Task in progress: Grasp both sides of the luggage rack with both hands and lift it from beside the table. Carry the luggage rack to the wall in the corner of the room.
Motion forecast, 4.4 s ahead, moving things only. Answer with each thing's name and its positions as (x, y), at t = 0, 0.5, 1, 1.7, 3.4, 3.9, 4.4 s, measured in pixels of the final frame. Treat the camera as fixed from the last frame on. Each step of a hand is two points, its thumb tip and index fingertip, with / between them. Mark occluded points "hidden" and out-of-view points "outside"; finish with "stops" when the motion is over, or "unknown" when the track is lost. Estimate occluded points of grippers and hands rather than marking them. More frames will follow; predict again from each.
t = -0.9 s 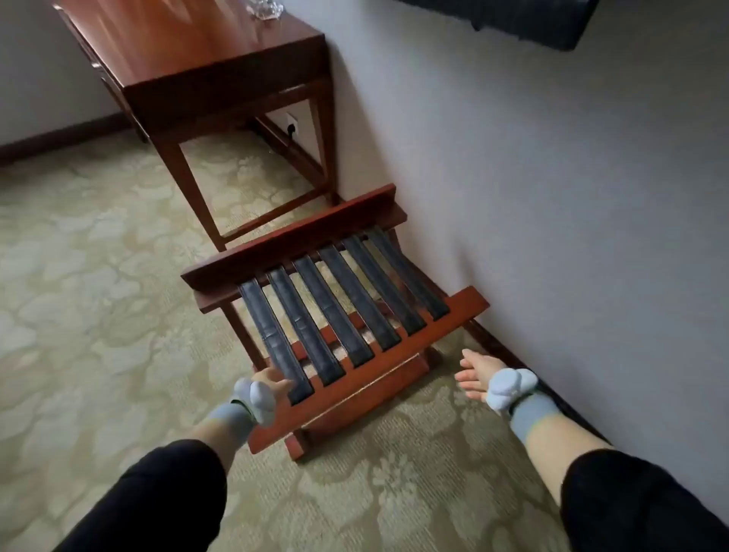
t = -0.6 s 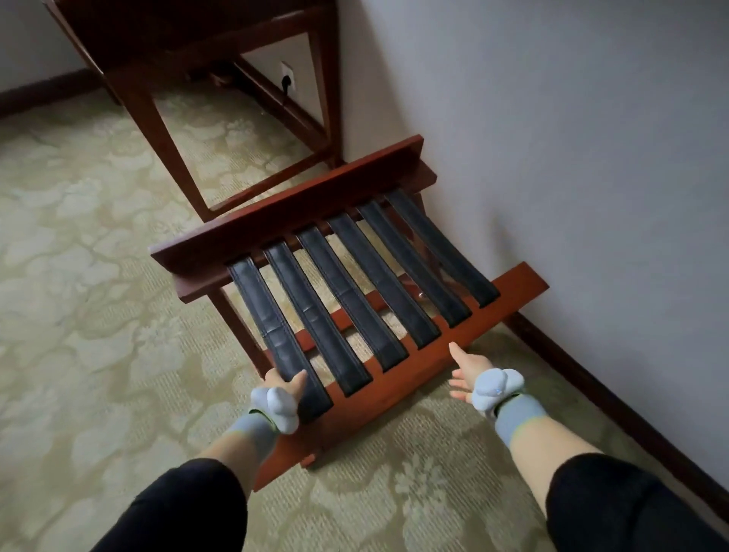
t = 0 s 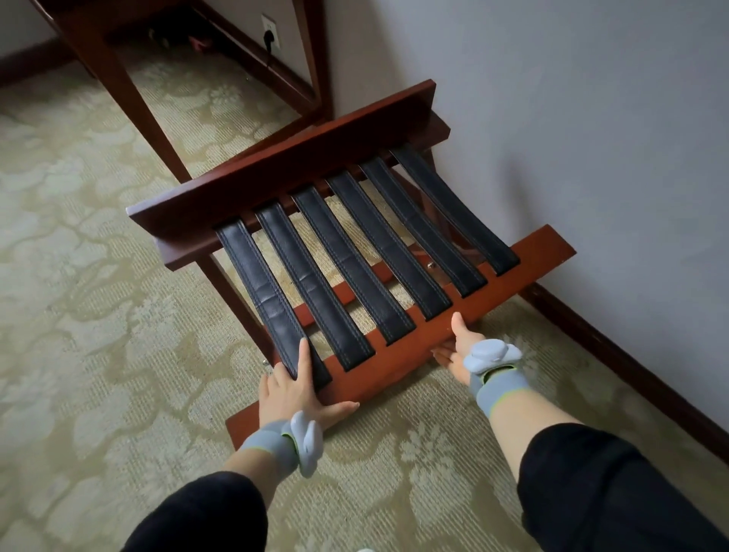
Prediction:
wooden luggage rack with black straps: (358, 257) (471, 344) outside outside outside outside outside
left hand: (358, 402)/(301, 337) (406, 507)/(366, 400) outside outside unknown
right hand: (453, 311)/(441, 331) (537, 437)/(513, 451) outside outside outside outside outside

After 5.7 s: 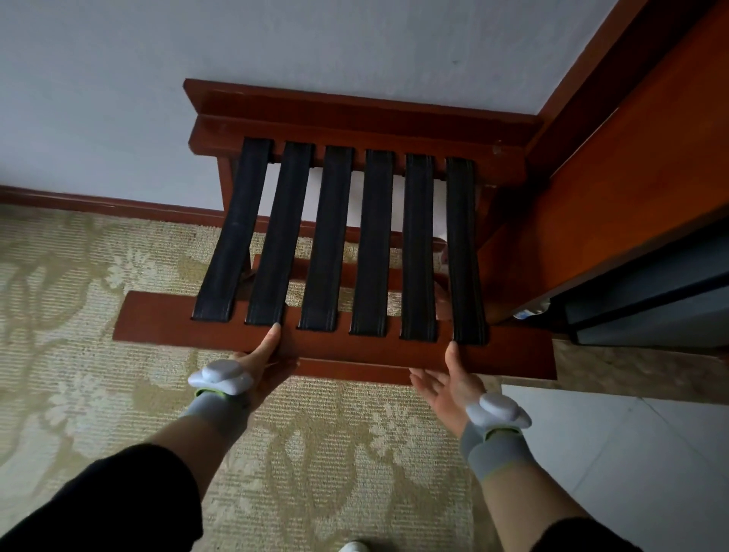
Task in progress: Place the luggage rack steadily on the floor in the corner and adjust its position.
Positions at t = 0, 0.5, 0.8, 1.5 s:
wooden luggage rack with black straps: (351, 241) (351, 239) (344, 232) (336, 238)
left hand: (279, 325)/(284, 335) (287, 327)/(292, 348) (282, 317)/(287, 344) (180, 337)/(183, 355)
right hand: (445, 343)/(424, 356) (449, 342)/(428, 358) (439, 336)/(420, 350) (446, 398)/(438, 420)

